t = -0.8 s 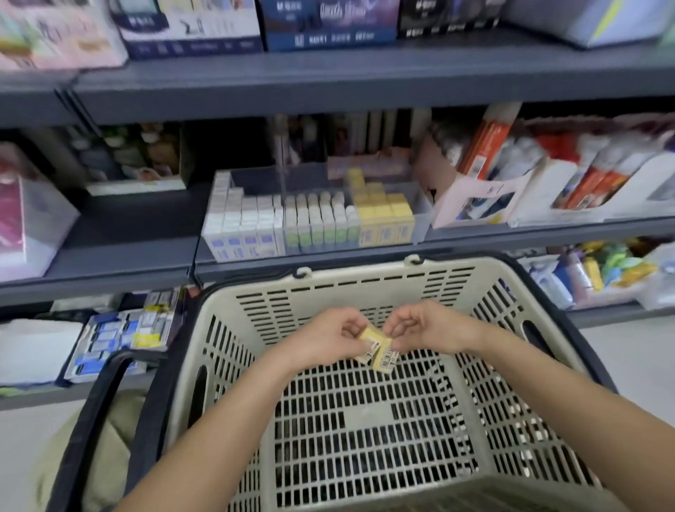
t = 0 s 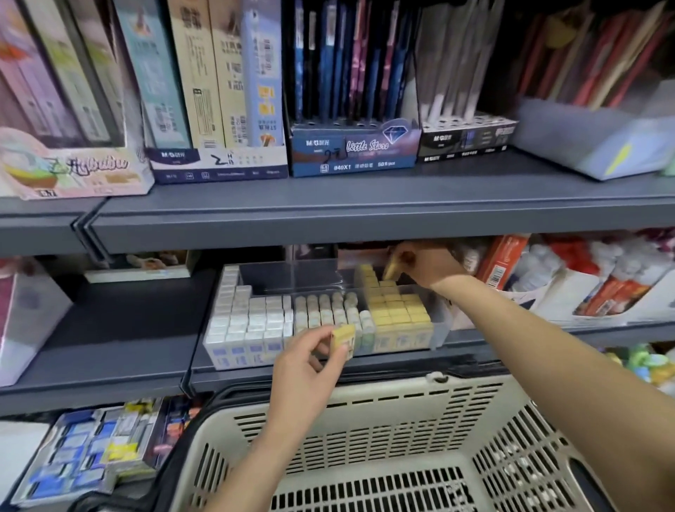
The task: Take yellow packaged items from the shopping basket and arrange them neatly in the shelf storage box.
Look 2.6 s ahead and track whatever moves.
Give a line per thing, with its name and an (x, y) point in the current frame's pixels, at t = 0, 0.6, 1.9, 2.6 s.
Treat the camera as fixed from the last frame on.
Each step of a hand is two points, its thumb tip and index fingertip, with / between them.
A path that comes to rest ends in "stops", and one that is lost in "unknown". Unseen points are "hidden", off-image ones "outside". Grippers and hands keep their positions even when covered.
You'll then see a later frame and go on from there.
small yellow packaged eraser: (343, 340) (344, 338) (385, 275) hidden
left hand: (345, 347)/(344, 328) (345, 344)/(341, 323) (317, 333)/(305, 319) (308, 332)/(295, 314)
right hand: (401, 259)/(391, 259) (363, 280)/(357, 280) (391, 269)/(384, 275) (380, 272)/(376, 261)

